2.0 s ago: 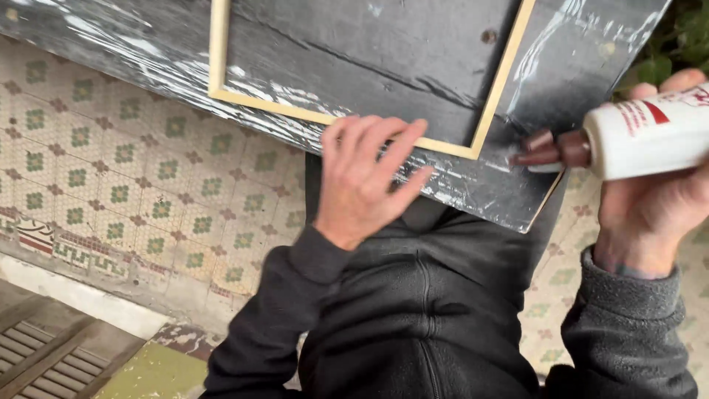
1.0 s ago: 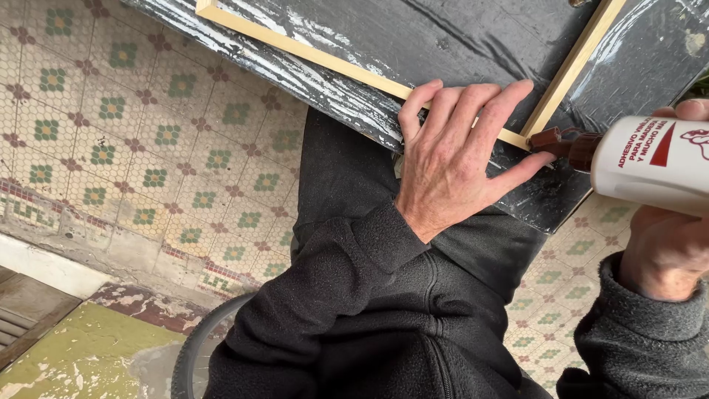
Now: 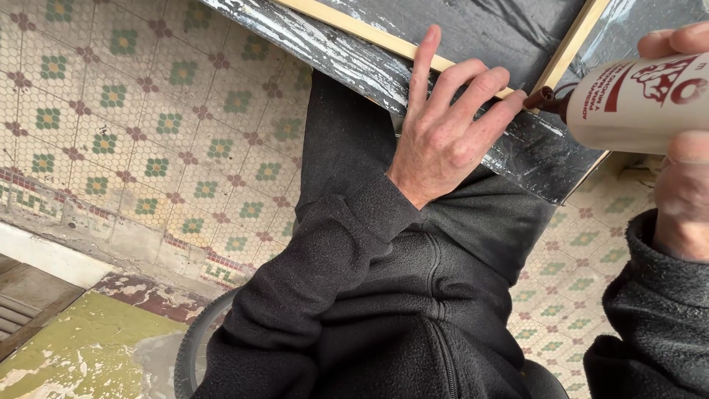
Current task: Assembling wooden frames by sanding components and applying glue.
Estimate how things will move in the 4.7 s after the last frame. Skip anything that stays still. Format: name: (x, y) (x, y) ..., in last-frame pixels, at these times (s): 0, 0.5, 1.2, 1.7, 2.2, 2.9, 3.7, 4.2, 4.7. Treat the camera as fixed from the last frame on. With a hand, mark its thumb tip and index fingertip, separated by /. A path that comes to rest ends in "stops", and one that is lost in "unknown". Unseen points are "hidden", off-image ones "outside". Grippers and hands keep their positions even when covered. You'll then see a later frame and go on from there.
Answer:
light wooden rectangular frame: (454, 44) (460, 43) outside outside outside (451, 42) (454, 54) (454, 54) (444, 37)
white glue bottle with brown nozzle: (634, 105) (637, 120) (692, 207) outside outside (644, 118) (612, 108) (607, 111) (669, 191)
left hand: (508, 110)/(519, 99) (504, 107)/(515, 94) (484, 139)/(554, 97) (514, 144)/(578, 122) (447, 102)/(504, 17) (533, 131)/(497, 30) (490, 113)/(514, 33) (489, 102)/(520, 31) (525, 173)/(525, 97)
right hand: (661, 135)/(677, 56) (659, 151)/(656, 76) outside outside outside outside/(690, 74) (668, 133)/(666, 63) (648, 142)/(629, 77) outside/(693, 162)

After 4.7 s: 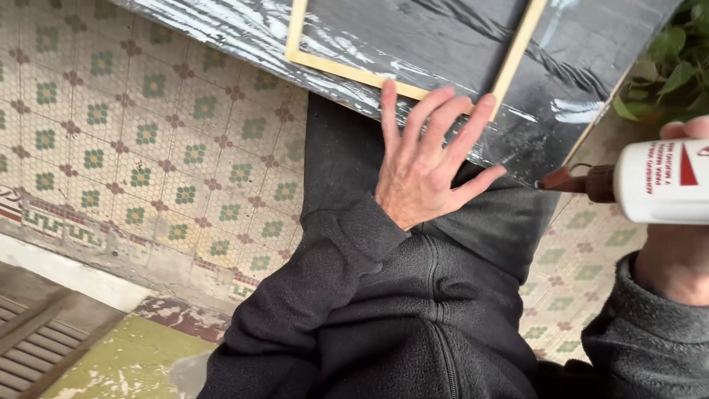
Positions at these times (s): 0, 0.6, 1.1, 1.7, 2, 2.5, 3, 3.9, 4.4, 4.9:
light wooden rectangular frame: (410, 50) (442, 22) outside (399, 28) (382, 42) (384, 58) (414, 70) (400, 24) outside (455, 25)
white glue bottle with brown nozzle: (656, 182) (691, 188) outside (701, 146) (646, 119) (616, 131) (593, 128) (665, 180) (704, 197) (704, 142)
left hand: (506, 172)/(491, 99) (527, 142)/(509, 73) (368, 71)/outside (501, 120)/(504, 36) (527, 139)/(481, 37) (518, 136)/(480, 42) (489, 123)/(487, 59) (532, 200)/(527, 125) (516, 81)/outside (435, 113)/(447, 37)
right hand: outside/(680, 150) outside outside outside outside/(694, 81) (699, 166)/(660, 88) (641, 170)/(636, 90) outside/(702, 151) outside outside

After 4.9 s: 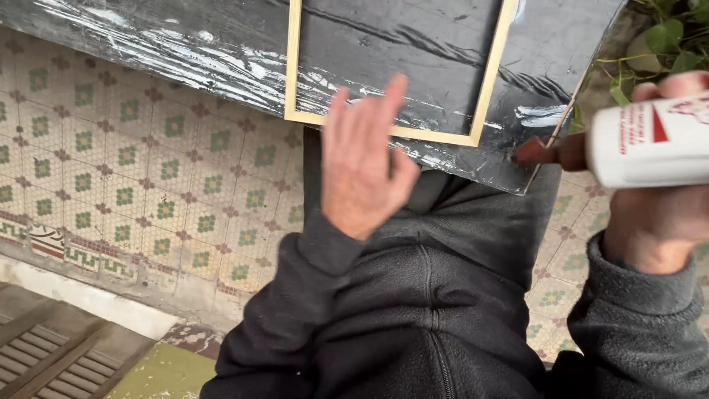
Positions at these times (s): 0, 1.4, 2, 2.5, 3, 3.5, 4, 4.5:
light wooden rectangular frame: (399, 64) (387, 106) (387, 86) (374, 49) (374, 49) outside (118, 55) (96, 236)
white glue bottle with brown nozzle: (645, 142) (547, 139) (618, 167) (631, 181) (687, 160) outside (624, 2) (489, 99)
left hand: (399, 139)/(388, 78) (461, 148)/(420, 83) (468, 169)/(466, 133) (478, 235)/(462, 187) (461, 204)/(454, 161) (419, 149)/(432, 86) (216, 299)/(30, 262) outside
right hand: outside/(705, 96) (550, 168)/(555, 104) (654, 189)/(627, 130) (708, 231)/(662, 155) outside/(702, 122) outside outside (377, 266)/(331, 167)

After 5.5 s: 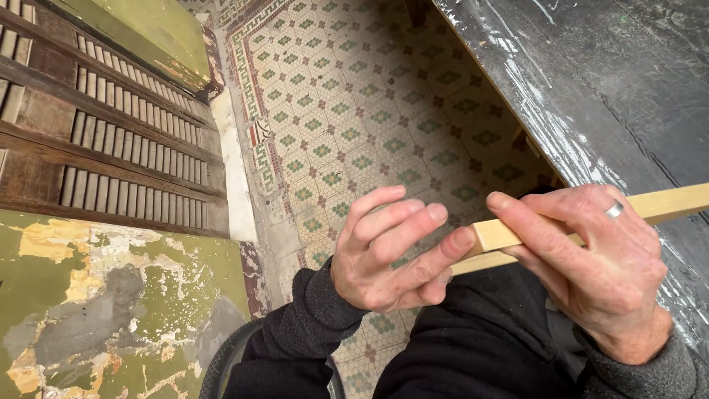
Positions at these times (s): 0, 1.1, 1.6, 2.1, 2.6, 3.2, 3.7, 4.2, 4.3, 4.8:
light wooden rectangular frame: (576, 222) (527, 234) (523, 212) (486, 172) (486, 174) (460, 170) (467, 196) (497, 210) (489, 208) (484, 200)
left hand: (454, 275)/(464, 237) (363, 197)/(384, 262) (525, 295)/(578, 300) (604, 321)/(636, 312) (618, 325)/(662, 309) (588, 259)/(618, 234) (437, 166)/(451, 119) (553, 251)/(585, 196) (559, 259)/(592, 202) (585, 260)/(618, 198)
right hand: (500, 245)/(501, 199) (499, 270)/(486, 239) (602, 247)/(572, 212) (613, 313)/(674, 282) (616, 330)/(684, 333) (632, 356)/outside (553, 264)/(702, 233) (551, 271)/(685, 245) (562, 279)/(688, 243) (561, 317)/(625, 258)

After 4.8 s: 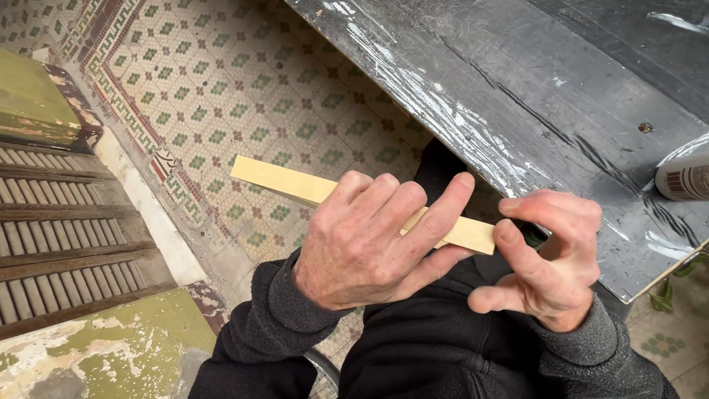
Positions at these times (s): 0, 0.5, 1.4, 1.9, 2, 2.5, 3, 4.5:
light wooden rectangular frame: (363, 206) (378, 204) (382, 208) (380, 207) (385, 203) (381, 206) (383, 208) (399, 207)
left hand: (466, 242)/(465, 175) (479, 253)/(485, 185) (480, 253)/(490, 186) (480, 250)/(487, 184) (483, 254)/(489, 186) (479, 252)/(488, 185) (481, 254)/(491, 187) (257, 194)/(225, 145)
right hand: (468, 304)/(500, 225) (515, 342)/(515, 243) (535, 364)/(532, 237) outside/(539, 274) (553, 391)/(541, 262) (547, 368)/(539, 234) outside/(532, 280) (519, 268)/(622, 209)

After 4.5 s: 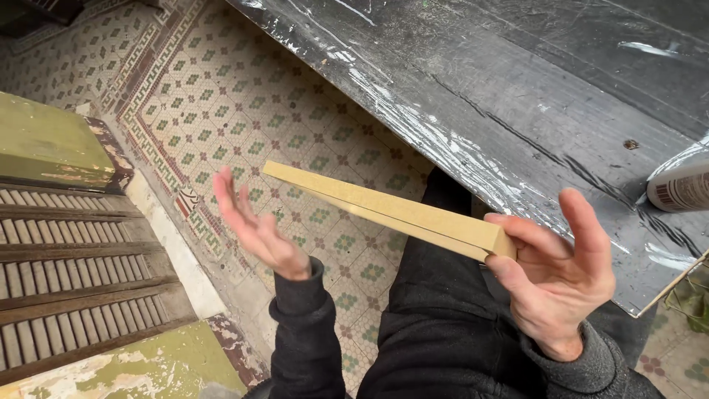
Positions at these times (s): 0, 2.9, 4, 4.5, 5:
light wooden rectangular frame: (388, 213) (392, 214) (359, 218) (322, 225) (368, 198)
left hand: (263, 210)/(236, 171) (522, 251)/(504, 199) (475, 240)/(465, 190) (417, 234)/(403, 190) (443, 213)/(427, 173)

